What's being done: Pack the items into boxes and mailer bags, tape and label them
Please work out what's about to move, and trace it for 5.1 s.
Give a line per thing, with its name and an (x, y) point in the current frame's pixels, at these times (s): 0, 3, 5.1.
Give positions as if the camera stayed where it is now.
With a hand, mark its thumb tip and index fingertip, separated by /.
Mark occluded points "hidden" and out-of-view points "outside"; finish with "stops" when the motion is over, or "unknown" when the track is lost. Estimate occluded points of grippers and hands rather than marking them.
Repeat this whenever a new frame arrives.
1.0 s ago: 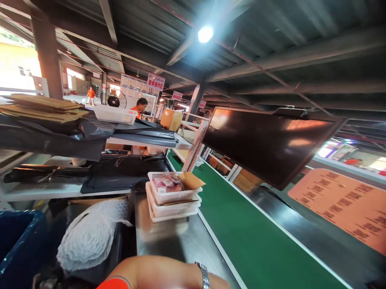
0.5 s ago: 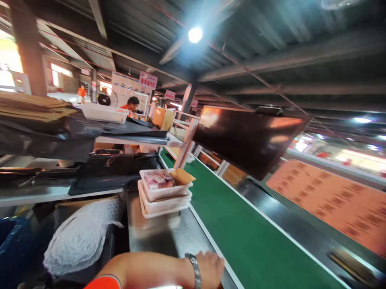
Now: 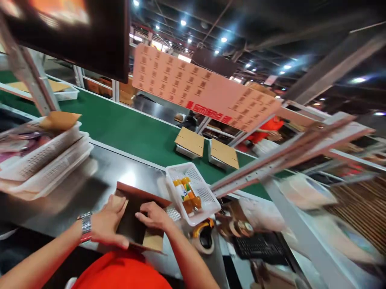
small brown cardboard box: (140, 218) (150, 228) (147, 231)
yellow tape dispenser: (204, 235) (213, 238) (155, 226)
left hand: (127, 240)/(128, 207) (138, 206)/(140, 191) (135, 197)/(135, 207)
right hand: (137, 218)/(146, 221) (230, 250)/(227, 234) (160, 237)/(160, 226)

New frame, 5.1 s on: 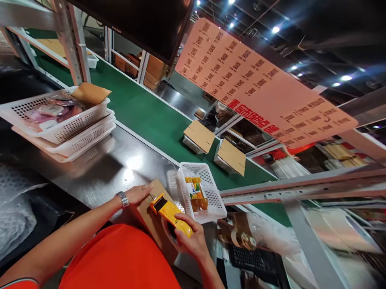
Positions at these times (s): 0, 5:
small brown cardboard box: (157, 218) (70, 197)
right hand: (174, 230)/(173, 218) outside

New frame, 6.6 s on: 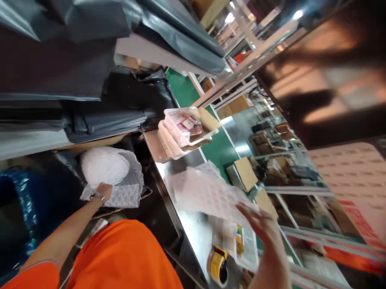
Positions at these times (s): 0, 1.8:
bubble wrap sheet: (208, 193) (249, 235)
left hand: (113, 194)/(112, 195) (246, 233)/(244, 223)

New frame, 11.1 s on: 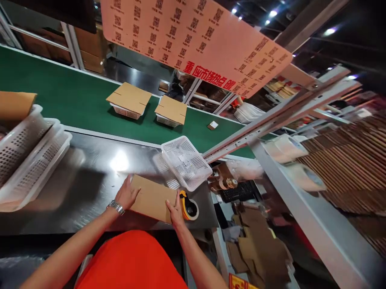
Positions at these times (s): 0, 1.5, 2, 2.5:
small brown cardboard box: (153, 199) (143, 200) (151, 206) (152, 208)
yellow tape dispenser: (189, 207) hidden (167, 198) (162, 198)
left hand: (138, 187)/(134, 176) (147, 208)/(153, 200) (142, 182)/(143, 184) (139, 181)/(136, 188)

